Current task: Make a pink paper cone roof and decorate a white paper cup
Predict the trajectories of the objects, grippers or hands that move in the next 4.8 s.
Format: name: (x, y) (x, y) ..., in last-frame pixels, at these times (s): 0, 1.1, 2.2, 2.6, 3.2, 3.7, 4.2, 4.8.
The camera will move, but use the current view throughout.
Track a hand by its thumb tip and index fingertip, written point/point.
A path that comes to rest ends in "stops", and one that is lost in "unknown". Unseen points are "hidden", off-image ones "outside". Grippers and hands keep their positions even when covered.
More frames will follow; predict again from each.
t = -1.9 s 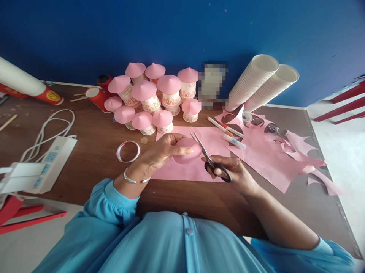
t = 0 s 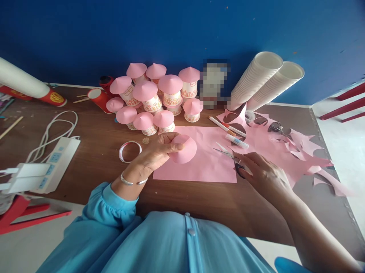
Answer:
pink paper cone: (184, 149) (187, 152) (187, 156) (187, 155) stops
left hand: (186, 145)/(185, 145) (188, 141)/(180, 152) (190, 147)/(178, 153) (185, 144)/(178, 150) (187, 145)/(178, 152) (186, 144)/(177, 150) stops
right hand: (242, 165)/(235, 156) (190, 152)/(195, 155) (186, 160)/(187, 161) (191, 153)/(193, 158) (188, 159)/(186, 158) (190, 156)/(191, 157) (189, 157)/(189, 158) (193, 150)/(196, 156)

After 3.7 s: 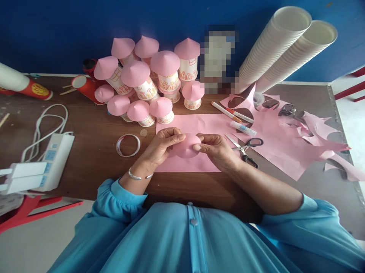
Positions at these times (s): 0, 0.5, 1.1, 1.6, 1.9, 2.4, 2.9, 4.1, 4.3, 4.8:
pink paper cone: (188, 146) (188, 146) (187, 145) (190, 140) stops
left hand: (186, 135)/(177, 141) (186, 136)/(176, 143) (186, 134)/(177, 140) (187, 136)/(182, 140) (190, 139)/(190, 140) (192, 143)/(194, 140) (190, 141)/(195, 139) (192, 142)/(194, 141) stops
right hand: (192, 148)/(193, 149) (190, 150)/(191, 150) (194, 141)/(198, 147) (197, 139)/(196, 145) (192, 144)/(188, 143) (193, 146)/(188, 144) (195, 143)/(196, 145) (194, 142)/(192, 146) stops

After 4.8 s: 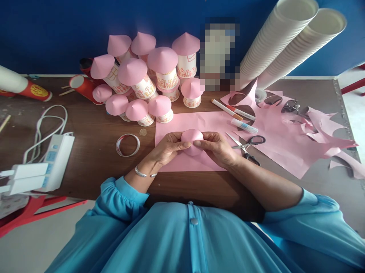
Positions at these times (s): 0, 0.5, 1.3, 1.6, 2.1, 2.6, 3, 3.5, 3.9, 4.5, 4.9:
left hand: (192, 143)/(195, 142) (193, 144)/(187, 142) (192, 141)/(183, 144) (192, 141)/(184, 144) (187, 134)/(185, 136) (187, 134)/(184, 137) (186, 134)/(184, 136) (189, 137)/(184, 139) stops
right hand: (193, 144)/(190, 145) (194, 145)/(192, 144) (194, 146)/(189, 141) (193, 146)/(188, 141) (198, 135)/(199, 139) (209, 122)/(200, 139) (204, 126)/(201, 141) (194, 141)/(192, 143) (200, 132)/(201, 143) (194, 140)/(194, 142) (194, 140)/(190, 142)

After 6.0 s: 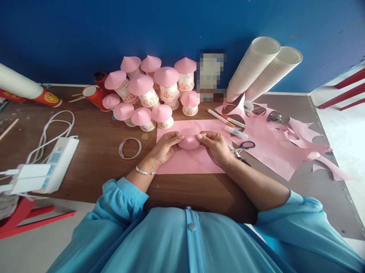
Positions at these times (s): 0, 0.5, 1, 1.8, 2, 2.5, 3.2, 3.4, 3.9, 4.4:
left hand: (185, 135)/(183, 139) (187, 139)/(183, 141) (187, 138)/(183, 142) (182, 134)/(178, 138) (182, 135)/(178, 139) (182, 134)/(178, 139) (185, 136)/(182, 141) (185, 135)/(182, 140) (174, 126)/(177, 134) (175, 139)/(173, 143)
right hand: (197, 135)/(199, 143) (191, 142)/(193, 148) (192, 141)/(191, 146) (200, 129)/(196, 141) (198, 132)/(198, 143) (204, 127)/(198, 144) (193, 140)/(193, 145) (195, 138)/(198, 147) (199, 135)/(198, 138) (194, 143)/(195, 148)

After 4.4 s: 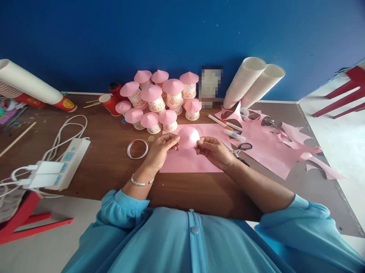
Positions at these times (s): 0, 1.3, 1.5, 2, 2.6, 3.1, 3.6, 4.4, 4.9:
pink paper cone: (188, 138) (150, 143) (150, 143) (145, 143) (145, 143) (156, 144) (144, 140) stops
white paper cup: hidden hidden hidden hidden hidden hidden hidden (244, 69) (254, 53)
left hand: (181, 137)/(179, 142) (136, 143)/(135, 143) (143, 151)/(140, 135) (136, 149)/(139, 139) (145, 147)/(143, 134) (161, 147)/(165, 138) (203, 140)/(207, 140) (242, 99)/(254, 76) (236, 99)/(249, 78)
right hand: (198, 142)/(198, 146) (189, 161)/(190, 165) (188, 164)/(189, 167) (195, 171)/(194, 175) (194, 170)/(193, 173) (214, 147)/(211, 148) (232, 105)/(226, 106) (239, 69)/(245, 71) (248, 50)/(255, 54)

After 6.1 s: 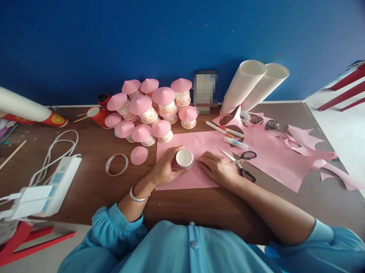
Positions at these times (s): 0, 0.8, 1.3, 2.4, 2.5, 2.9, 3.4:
left hand: (188, 169)/(186, 147) (186, 168)/(184, 147) (178, 170)/(178, 148) (169, 153)/(162, 164) (169, 153)/(163, 164) (171, 155)/(163, 166) (173, 156)/(166, 166)
right hand: (201, 163)/(197, 163) (225, 140)/(221, 139) (207, 156)/(202, 151) (244, 129)/(240, 132) (238, 133)/(238, 135) (230, 140)/(226, 131) (231, 129)/(229, 129)

